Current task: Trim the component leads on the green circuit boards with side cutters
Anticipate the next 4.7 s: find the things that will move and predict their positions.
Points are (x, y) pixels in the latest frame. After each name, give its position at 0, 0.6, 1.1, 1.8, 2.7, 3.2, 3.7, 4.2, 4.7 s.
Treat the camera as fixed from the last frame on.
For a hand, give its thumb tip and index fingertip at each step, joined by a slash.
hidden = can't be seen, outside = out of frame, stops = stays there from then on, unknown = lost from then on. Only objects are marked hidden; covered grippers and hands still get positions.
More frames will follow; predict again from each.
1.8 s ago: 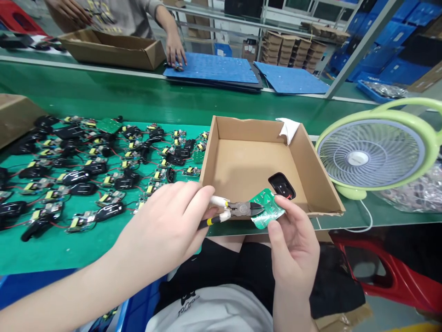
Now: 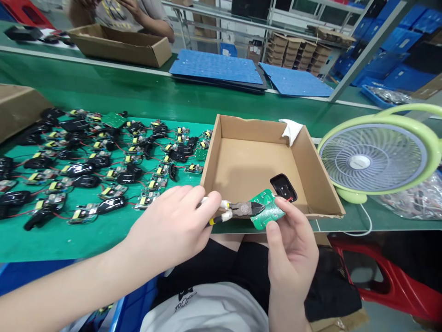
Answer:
side cutters with taped handles: (231, 211) (202, 170) (185, 178) (177, 191) (193, 216) (206, 218) (209, 217) (210, 217) (183, 205)
green circuit board with wired black casing: (267, 209) (254, 207) (234, 213) (226, 221) (230, 212) (230, 213) (228, 216) (228, 218) (224, 221)
left hand: (197, 212)/(211, 214) (200, 183)/(215, 190) (161, 191)/(200, 197) (150, 227)/(207, 208) (193, 224)/(201, 212) (196, 221)/(201, 207) (193, 216)/(203, 204) (187, 212)/(198, 205) (188, 207)/(190, 214)
right hand: (269, 221)/(278, 203) (269, 209)/(262, 192) (253, 206)/(240, 194) (244, 211)/(236, 198) (237, 221)/(243, 200) (234, 226)/(243, 206) (235, 227)/(251, 207) (235, 230)/(255, 209) (240, 221)/(251, 202)

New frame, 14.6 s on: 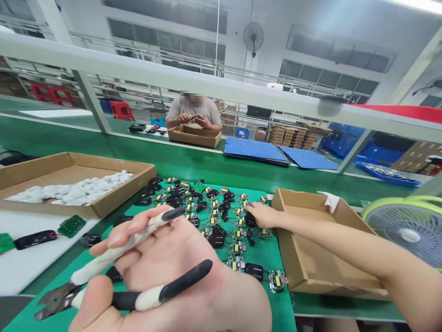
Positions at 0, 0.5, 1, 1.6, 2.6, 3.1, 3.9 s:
side cutters with taped handles: (86, 286) (200, 226) (281, 183) (310, 198) (305, 215) (308, 202) (308, 202)
green circuit board with wired black casing: (251, 219) (271, 204) (318, 206) (322, 207) (314, 208) (324, 205) (321, 213)
right hand: (248, 223)/(245, 214) (269, 203)/(273, 203) (318, 187)/(322, 194) (315, 207)/(319, 197) (319, 205)/(324, 198) (319, 207)/(322, 199) (328, 207)/(324, 198)

